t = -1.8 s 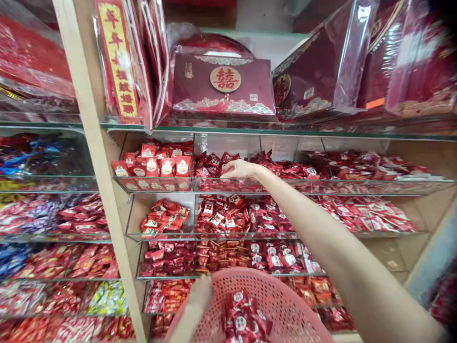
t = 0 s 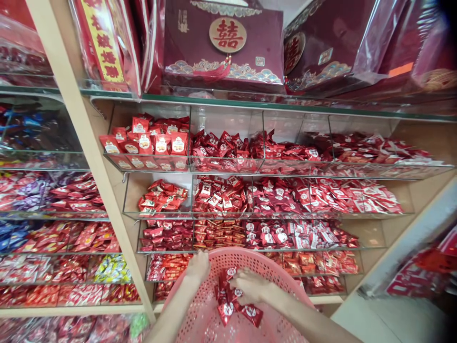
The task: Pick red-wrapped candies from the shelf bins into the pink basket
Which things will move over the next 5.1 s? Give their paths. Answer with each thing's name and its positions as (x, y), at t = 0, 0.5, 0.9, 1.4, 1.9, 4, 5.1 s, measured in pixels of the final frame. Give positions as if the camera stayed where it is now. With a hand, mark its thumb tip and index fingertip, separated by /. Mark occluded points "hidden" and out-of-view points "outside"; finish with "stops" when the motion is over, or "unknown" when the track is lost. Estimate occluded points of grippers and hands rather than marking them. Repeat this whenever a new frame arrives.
pink perforated plastic basket: (239, 303) (238, 283) (237, 272) (238, 263) (237, 267) (237, 285) (241, 276)
right hand: (240, 305)/(234, 293) (235, 296)/(231, 283) (222, 150)/(220, 150) (217, 165)/(223, 162) (221, 157)/(227, 154) unknown

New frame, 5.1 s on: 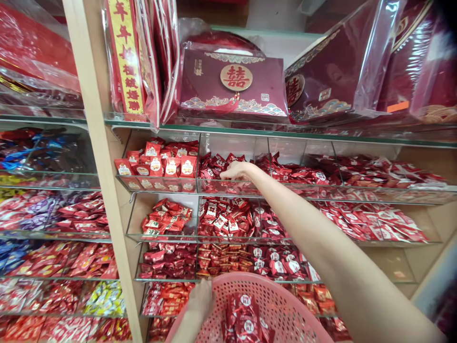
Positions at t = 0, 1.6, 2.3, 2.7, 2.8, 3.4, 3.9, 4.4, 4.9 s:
pink perforated plastic basket: (250, 314) (253, 340) (250, 320) (249, 314) (249, 313) (248, 315) (248, 318) outside outside
red-wrapped candy with white emblem: hidden hidden hidden hidden hidden (244, 168) (245, 154) (240, 275) (255, 295)

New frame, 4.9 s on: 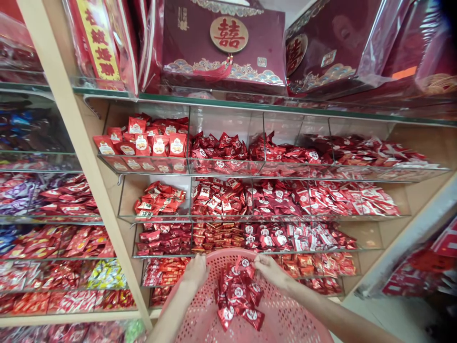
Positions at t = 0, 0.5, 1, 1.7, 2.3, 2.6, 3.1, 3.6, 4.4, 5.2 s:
pink perforated plastic basket: (241, 303) (242, 305) (242, 305) (242, 305) (239, 285) (238, 281) (237, 279) (238, 280) (240, 286) (243, 307)
right hand: (253, 264)/(257, 266) (251, 268)/(258, 272) (255, 270)/(258, 275) (263, 277)/(251, 275) (229, 156)/(227, 159) (230, 162)/(224, 157) (222, 145)/(226, 148) (209, 161)/(218, 158) (213, 168)/(218, 160) unknown

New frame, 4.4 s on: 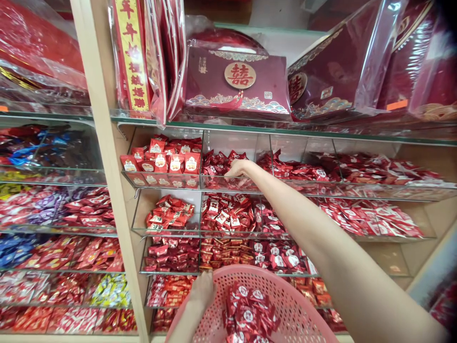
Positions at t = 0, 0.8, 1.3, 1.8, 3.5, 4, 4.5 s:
pink perforated plastic basket: (251, 311) (255, 336) (253, 334) (252, 334) (248, 299) stops

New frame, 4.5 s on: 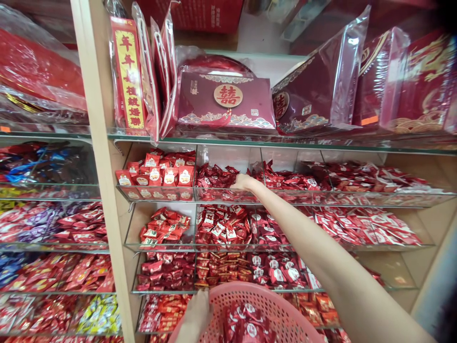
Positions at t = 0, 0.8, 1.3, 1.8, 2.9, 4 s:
pink perforated plastic basket: (247, 318) (245, 316) (247, 316) (246, 315) outside outside
small bunch of red-wrapped candies: hidden hidden hidden hidden (257, 168) (272, 316)
right hand: (231, 190)/(235, 186) (229, 197)/(232, 191) (228, 197)/(230, 192) (231, 194)/(230, 191) (246, 170)/(247, 162) (276, 330)/(268, 320)

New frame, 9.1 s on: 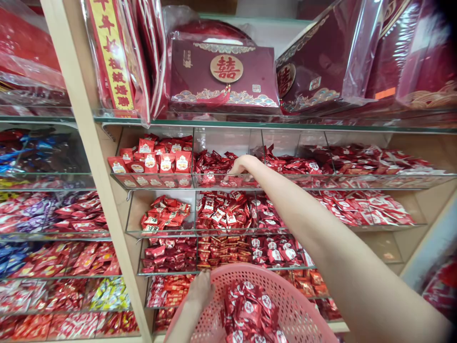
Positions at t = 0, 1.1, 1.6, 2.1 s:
pink perforated plastic basket: (251, 310) (248, 305) (251, 313) (257, 336)
right hand: (220, 180)/(234, 179) (203, 172)/(210, 171) (206, 169)/(213, 171) (244, 242)/(239, 234)

